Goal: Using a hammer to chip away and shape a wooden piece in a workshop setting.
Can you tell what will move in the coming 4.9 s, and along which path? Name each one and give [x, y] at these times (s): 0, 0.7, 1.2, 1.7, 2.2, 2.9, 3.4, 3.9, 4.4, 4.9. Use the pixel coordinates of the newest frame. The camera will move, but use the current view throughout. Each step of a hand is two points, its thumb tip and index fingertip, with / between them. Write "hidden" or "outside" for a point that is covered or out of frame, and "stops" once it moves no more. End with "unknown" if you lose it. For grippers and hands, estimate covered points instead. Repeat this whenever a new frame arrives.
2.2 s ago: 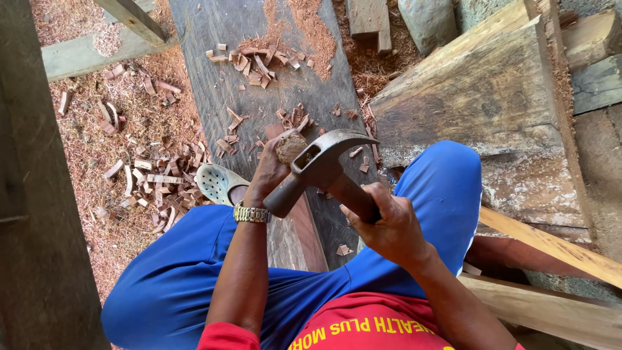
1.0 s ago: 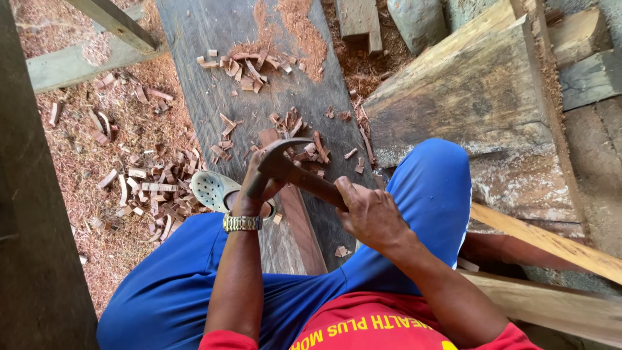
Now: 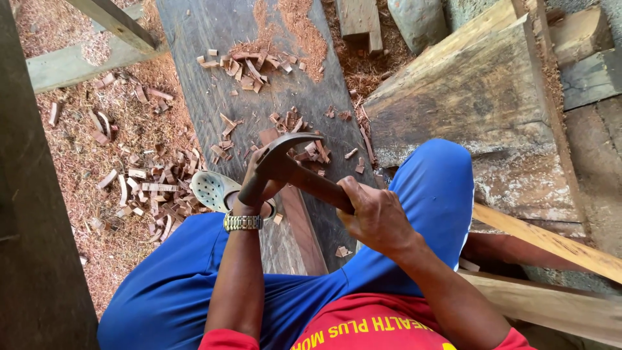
left hand: [281, 161]/[288, 146] [294, 168]/[295, 151] [285, 154]/[295, 146] [296, 169]/[295, 147] [295, 165]/[297, 149] [294, 168]/[291, 150] [290, 164]/[292, 143] [281, 161]/[282, 149] [284, 157]/[292, 148] [291, 167]/[291, 151]
right hand: [339, 207]/[343, 189] [337, 205]/[341, 185] [340, 204]/[341, 184] [335, 202]/[338, 184] [334, 199]/[336, 185] [335, 203]/[338, 183] [335, 201]/[338, 183] [330, 198]/[334, 182] [323, 199]/[328, 183] [315, 200]/[322, 184]

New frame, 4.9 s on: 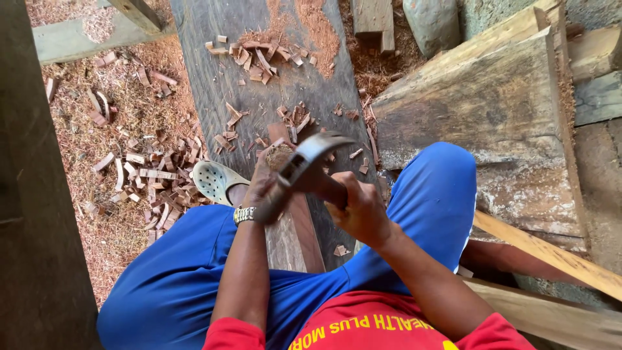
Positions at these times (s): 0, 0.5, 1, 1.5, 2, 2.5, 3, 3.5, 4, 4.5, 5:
claw hammer with dark wooden handle: [319, 182] [317, 186] [319, 166] [344, 158] [345, 162] [332, 179] [316, 192] [331, 167] [339, 168] [313, 180] [311, 184]
wood chisel with round wooden handle: [279, 158] [279, 156] [289, 165] [287, 142] [305, 159] hidden hidden hidden hidden hidden hidden
left hand: [299, 162]/[299, 145] [297, 169]/[290, 145] [305, 162]/[302, 148] [316, 152]/[307, 127] [325, 167]/[320, 148] [311, 164]/[314, 146] [297, 157]/[306, 147] [312, 163]/[308, 145] [312, 171]/[308, 152] [307, 168]/[308, 155] [309, 170]/[306, 159]
right hand: [326, 198]/[335, 182] [326, 198]/[335, 182] [341, 196]/[346, 181] [355, 192]/[366, 178] [357, 194]/[366, 178] [355, 203]/[361, 187] [347, 208]/[353, 190] [361, 198]/[366, 180] [367, 199]/[374, 181] [352, 205]/[356, 182] [350, 211]/[352, 187]

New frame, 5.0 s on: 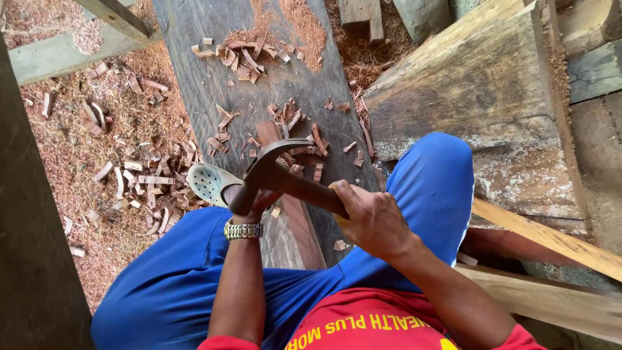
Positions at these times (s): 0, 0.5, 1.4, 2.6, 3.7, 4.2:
claw hammer with dark wooden handle: [296, 186] [297, 190] [299, 181] [299, 175] [303, 170] [298, 186]
left hand: [297, 172]/[294, 160] [279, 168]/[288, 156] [286, 170]/[287, 158] [291, 172]/[291, 158] [267, 139]/[298, 127] [281, 155]/[293, 149]
right hand: [337, 210]/[337, 186] [335, 213]/[333, 189] [336, 205]/[335, 183] [334, 204]/[336, 186] [335, 195]/[337, 177] [329, 201]/[330, 183]

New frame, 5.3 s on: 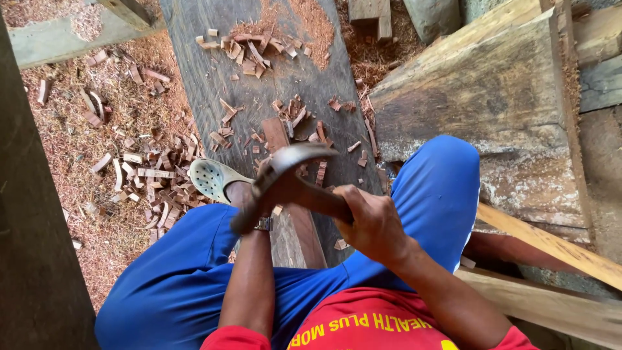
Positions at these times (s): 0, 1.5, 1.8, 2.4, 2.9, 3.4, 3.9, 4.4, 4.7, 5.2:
claw hammer with dark wooden handle: [307, 195] [324, 161] [343, 163] [339, 166] [339, 165] [338, 167] [338, 177] [332, 180] [334, 188] [322, 196]
wood chisel with round wooden handle: hidden [265, 151] [276, 157] [292, 154] [294, 154] [293, 154] [294, 158] [292, 160] [290, 162] [281, 164]
left hand: [291, 168]/[300, 159] [290, 150]/[288, 139] [306, 166]/[299, 146] [321, 168]/[312, 150] [322, 169]/[313, 146] [322, 173]/[315, 148] [320, 168]/[318, 151] [315, 176]/[317, 156] [298, 154]/[310, 145] [286, 168]/[294, 153]
right hand: [334, 214]/[338, 195] [340, 197]/[348, 183] [348, 198]/[362, 186] [346, 200]/[356, 182] [346, 200]/[357, 180] [345, 201]/[355, 181] [347, 208]/[357, 188] [358, 206]/[362, 188] [350, 207]/[354, 189] [341, 211]/[342, 189]

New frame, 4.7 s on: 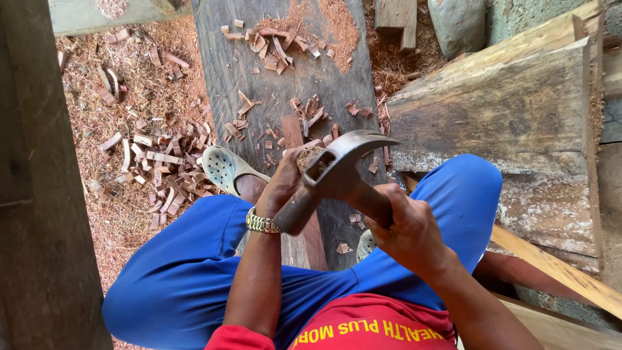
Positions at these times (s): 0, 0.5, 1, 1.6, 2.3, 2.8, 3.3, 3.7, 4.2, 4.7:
claw hammer with dark wooden handle: [355, 191] [342, 197] [328, 190] [334, 195] [330, 181] [329, 180] [329, 184] [321, 173] [329, 166] [328, 177]
wood chisel with round wooden handle: [310, 159] [298, 161] hidden hidden hidden hidden hidden hidden hidden hidden
left hand: [319, 153]/[331, 144] [303, 165]/[311, 151] [297, 161]/[314, 156] [287, 168]/[302, 152] [304, 159]/[322, 148] [307, 166]/[313, 155] [307, 166]/[312, 159] [298, 156]/[311, 150] [316, 172]/[314, 158] [307, 158]/[315, 156]
right hand: [369, 211]/[376, 194] [359, 215]/[364, 192] [356, 211]/[361, 191] [354, 209]/[359, 188] [357, 206]/[361, 189] [352, 200]/[355, 180] [351, 189]/[349, 169] [358, 193]/[356, 168] [359, 195]/[361, 171] [359, 198]/[360, 178]

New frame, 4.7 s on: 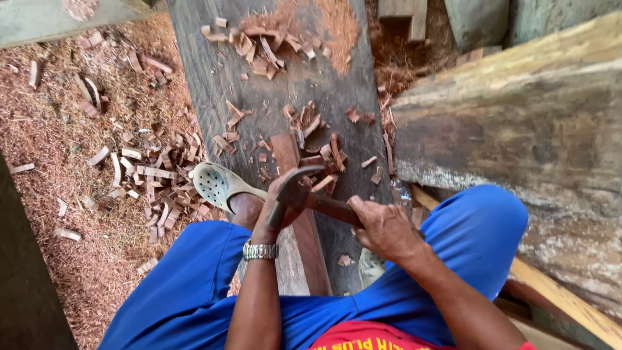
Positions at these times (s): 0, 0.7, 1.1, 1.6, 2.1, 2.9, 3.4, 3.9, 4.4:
claw hammer with dark wooden handle: [322, 203] [390, 175] [374, 182] [379, 168] [455, 172] [462, 201] [460, 206] [457, 208] [451, 211]
wood chisel with round wooden handle: hidden [256, 162] [235, 183] [303, 189] [340, 205] [328, 188] [334, 185] [329, 186] [326, 184]
left hand: [298, 178]/[307, 174] [267, 147]/[259, 146] [252, 164]/[235, 165] [321, 192]/[300, 175] [377, 204]/[372, 181] [364, 198]/[357, 168] [373, 185]/[364, 171] [369, 184]/[355, 164] [367, 182]/[349, 160]
right hand: [356, 225]/[357, 204] [370, 195]/[380, 183] [361, 198]/[369, 192] [369, 189]/[376, 179] [420, 202]/[429, 196] [421, 234]/[432, 225] [419, 238]/[431, 238] [418, 241]/[431, 240] [414, 243]/[427, 242]

